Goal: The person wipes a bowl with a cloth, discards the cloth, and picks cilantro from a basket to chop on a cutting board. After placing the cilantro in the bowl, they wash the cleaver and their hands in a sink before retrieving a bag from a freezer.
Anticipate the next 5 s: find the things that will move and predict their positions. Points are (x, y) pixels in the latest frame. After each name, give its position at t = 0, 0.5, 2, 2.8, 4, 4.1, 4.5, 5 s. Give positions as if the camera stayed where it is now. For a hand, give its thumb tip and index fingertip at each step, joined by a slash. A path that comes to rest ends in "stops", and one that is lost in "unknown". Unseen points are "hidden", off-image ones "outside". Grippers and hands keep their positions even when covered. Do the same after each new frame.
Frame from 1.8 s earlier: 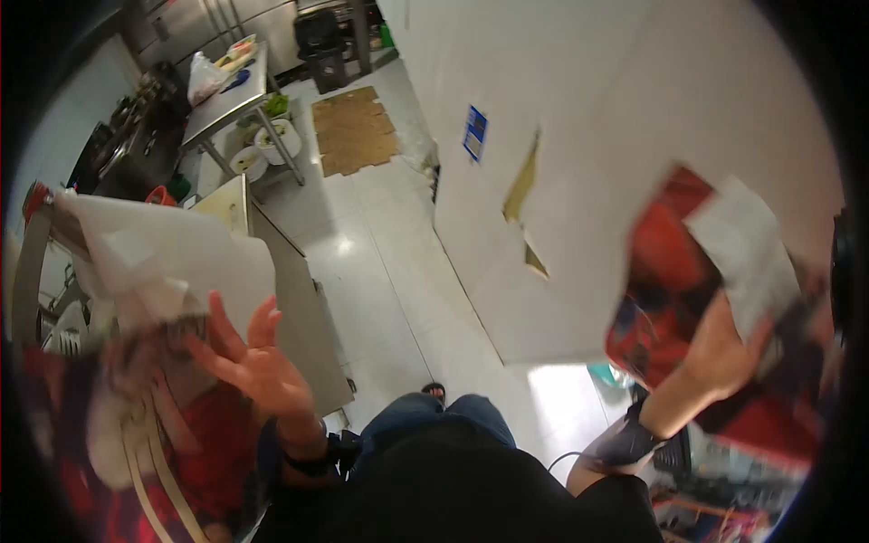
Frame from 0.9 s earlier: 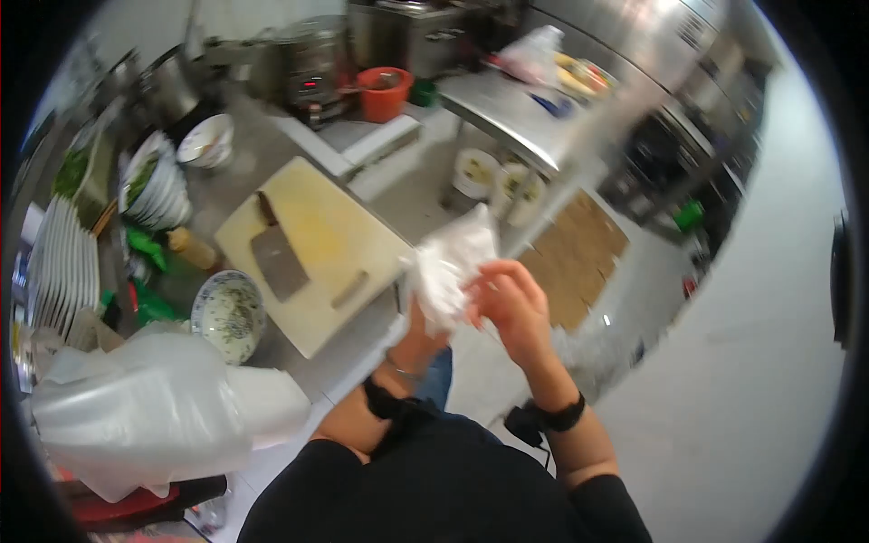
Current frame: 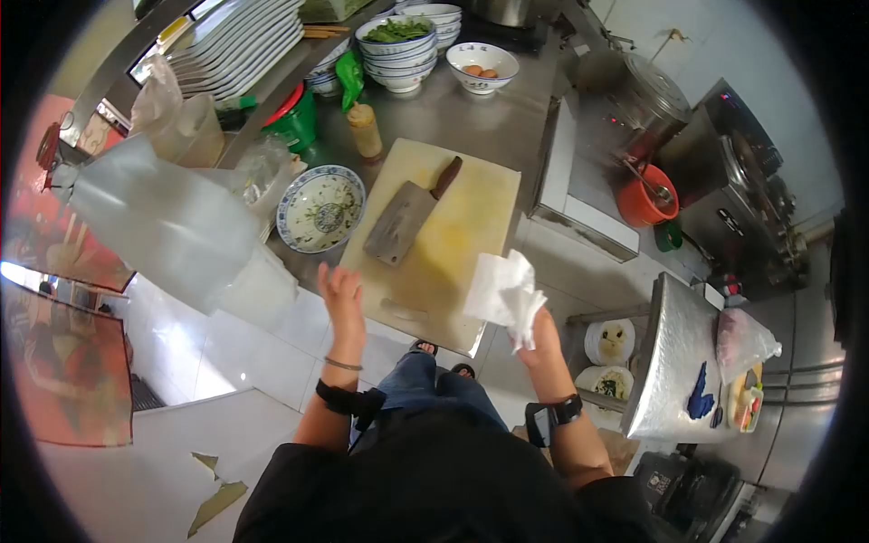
white paper cloth: (505, 295) (535, 287) (659, 417) (692, 498) (706, 490) (708, 491) (696, 487) (699, 488)
blue-and-white patterned bowl: (322, 209) (321, 208) (645, 444) (697, 509) (726, 488) (722, 487) (713, 489) (711, 487)
left hand: (351, 269)/(330, 257) (321, 244)/(326, 240) (608, 435)/(629, 413) (689, 497)/(691, 492) (721, 487)/(728, 475) (719, 487)/(723, 474) (713, 489)/(713, 477) (712, 486)/(712, 477)
right hand: (531, 300)/(520, 290) (557, 291)/(546, 277) (654, 424)/(664, 419) (686, 503)/(691, 498) (705, 487)/(706, 485) (708, 490)/(708, 488) (694, 489)/(694, 486) (697, 491)/(699, 488)

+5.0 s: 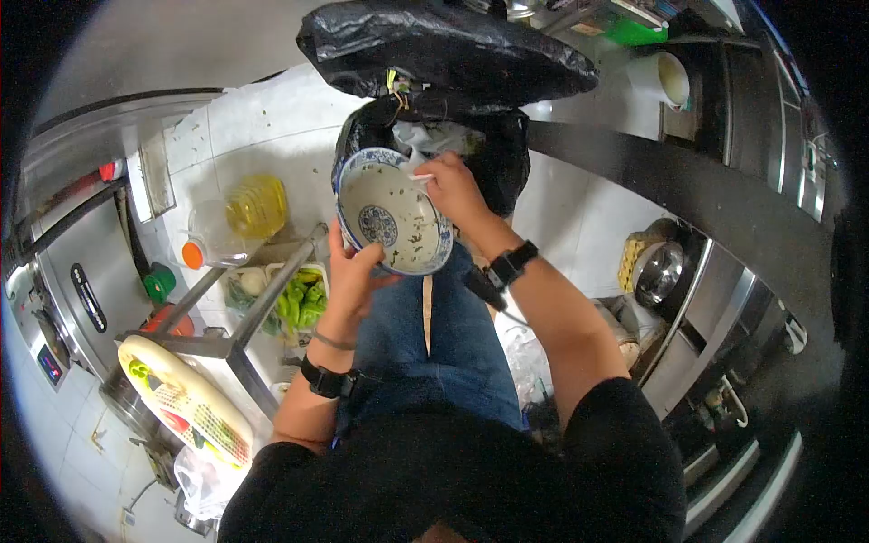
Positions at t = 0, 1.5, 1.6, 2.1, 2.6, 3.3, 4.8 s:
white paper cloth: (418, 166) (425, 217) (433, 196) (422, 170) (364, 234) (443, 171) hidden
blue-and-white patterned bowl: (392, 212) (401, 199) (413, 203) (436, 209) (402, 192) (347, 234) (381, 335)
left hand: (380, 249)/(355, 212) (381, 267)/(351, 201) (391, 267)/(362, 193) (398, 271)/(379, 204) (365, 264)/(361, 216) (342, 288)/(296, 239) (405, 346)/(403, 363)
right hand: (428, 188)/(417, 178) (431, 227)/(424, 219) (434, 201)/(429, 190) (421, 176)/(417, 160) (377, 213)/(371, 208) (454, 182)/(448, 174) (253, 285)/(235, 304)

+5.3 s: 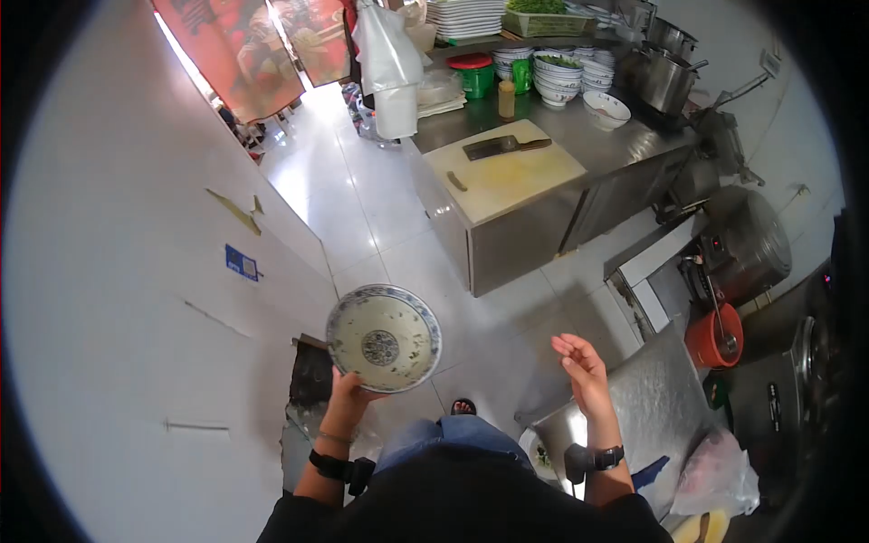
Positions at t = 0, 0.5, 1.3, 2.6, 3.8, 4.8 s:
blue-and-white patterned bowl: (383, 338) (399, 300) (410, 217) (408, 224) stops
bunch of cilantro: hidden (461, 72) (461, 72) (444, 48) (447, 45) (456, 47)
left hand: (364, 381)/(356, 348) (382, 320)/(392, 308) (420, 244)/(411, 239) (440, 363)/(431, 366) (433, 355)/(426, 359) (429, 357)/(425, 359)
right hand: (564, 360)/(564, 336) (547, 374)/(548, 366) (598, 183)/(588, 172) (464, 39)/(442, 23) (468, 44)/(451, 29) (475, 44)/(452, 34)

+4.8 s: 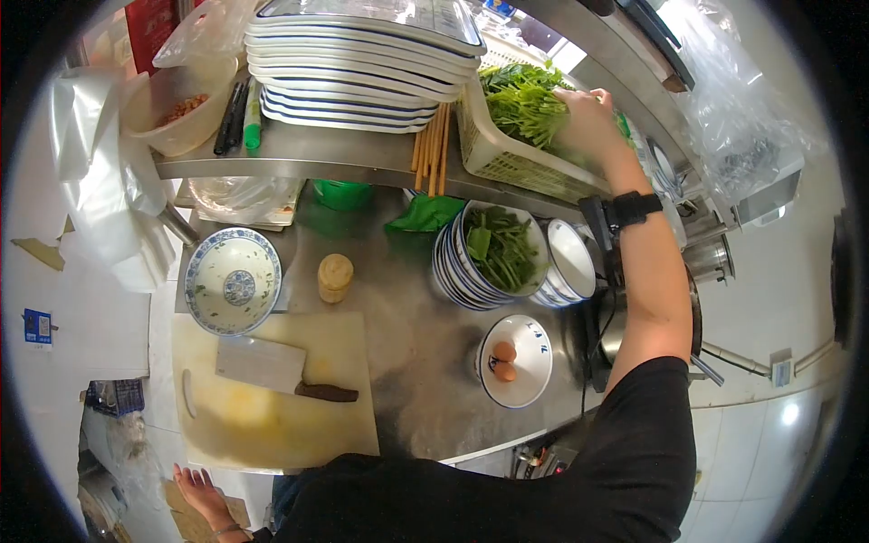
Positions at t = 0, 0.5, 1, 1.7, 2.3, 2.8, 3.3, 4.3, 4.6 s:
bunch of cilantro: (536, 111) (616, 133) (699, 207) (326, 417) (300, 417) stops
small cilantro sprig: hidden hidden hidden hidden hidden hidden hidden (576, 96) (654, 135)
left hand: (177, 473)/(172, 464) (180, 474)/(175, 464) (186, 461)/(179, 449) (203, 469)/(195, 459) (267, 446)/(269, 408) (254, 455)/(235, 426) (257, 453)/(244, 427) (257, 460)/(244, 436) (257, 463)/(243, 439)
right hand: (559, 135)/(550, 92) (615, 145)/(640, 128) (696, 199)/(699, 183) (290, 427)/(289, 419) (556, 205)/(557, 181) (563, 84)/(551, 59) (603, 102)/(594, 84) (567, 102)/(571, 90) (639, 151)/(648, 147)

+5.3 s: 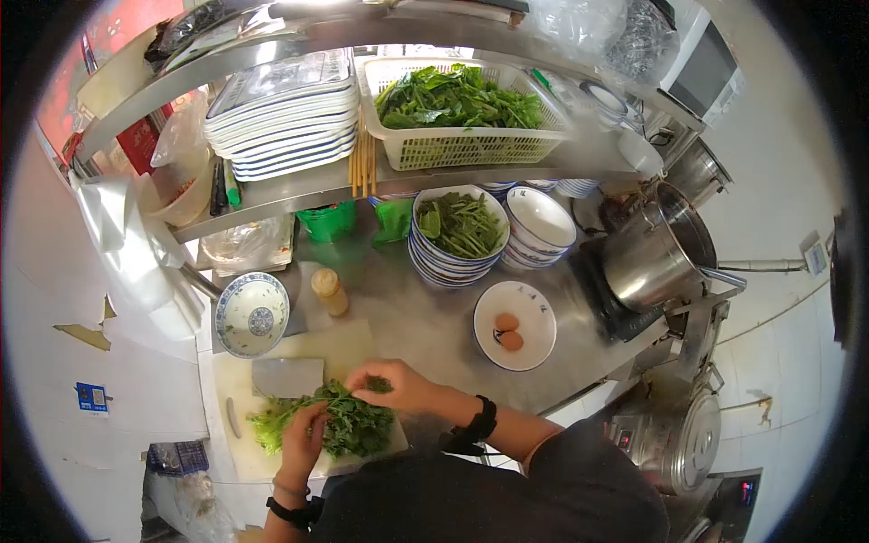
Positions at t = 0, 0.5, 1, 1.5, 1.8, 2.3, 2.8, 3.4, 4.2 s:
long leafy cilantro sprig: hidden hidden hidden (498, 65) (538, 70) (386, 287) (287, 423) hidden hidden
left hand: (327, 421)/(324, 407) (306, 425)/(305, 420) (294, 425)/(293, 412) (287, 424)/(286, 413) (291, 433)/(291, 422) (311, 421)/(303, 402) (264, 447)/(270, 432) (305, 449)/(297, 401) (291, 441)/(297, 418)
right hand: (360, 399)/(353, 388) (531, 104)/(522, 91) (493, 72)/(481, 81) (509, 58)/(500, 63) (548, 92)/(547, 66) (443, 366)/(446, 297) (294, 445)/(283, 416) (355, 370)/(354, 364) (347, 377)/(337, 361)

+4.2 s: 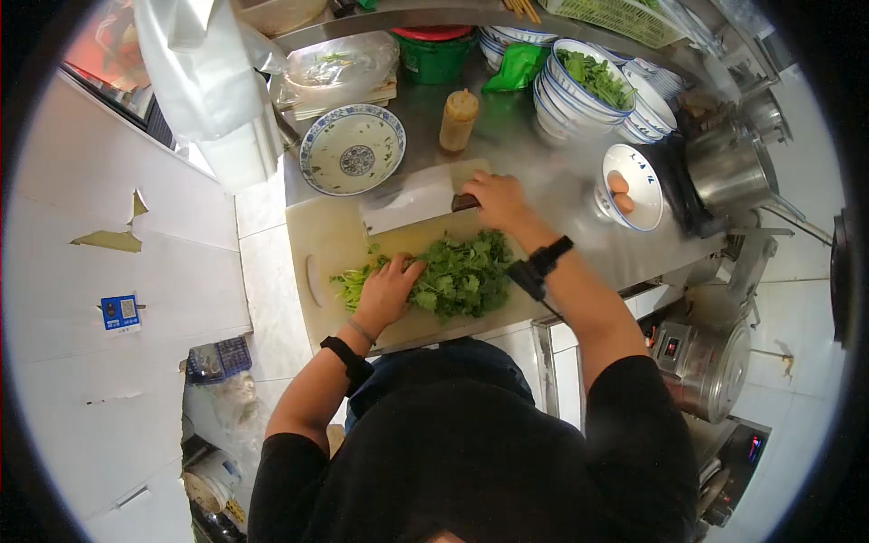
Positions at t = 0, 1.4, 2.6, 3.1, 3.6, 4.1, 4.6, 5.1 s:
bunch of cilantro: (434, 276) (432, 255) (429, 254) (427, 253) (429, 249) (434, 247) (447, 241) (462, 249)
cleaver with brown handle: (415, 200) (541, 264) (414, 246) (413, 247) (516, 252) (544, 263) (566, 268) (558, 279)
left hand: (405, 297)/(420, 263) (392, 212)/(392, 203) (392, 298)/(387, 271) (388, 297)/(381, 271) (379, 277)/(377, 247) (384, 267)/(374, 236) (385, 243)/(376, 216) (467, 226)/(437, 189)
right hand: (480, 214)/(470, 194) (549, 319)/(553, 328) (433, 286)/(444, 288) (433, 287)/(444, 285) (523, 297)/(525, 310) (545, 305)/(543, 314) (562, 308)/(556, 310) (558, 323)/(555, 331)

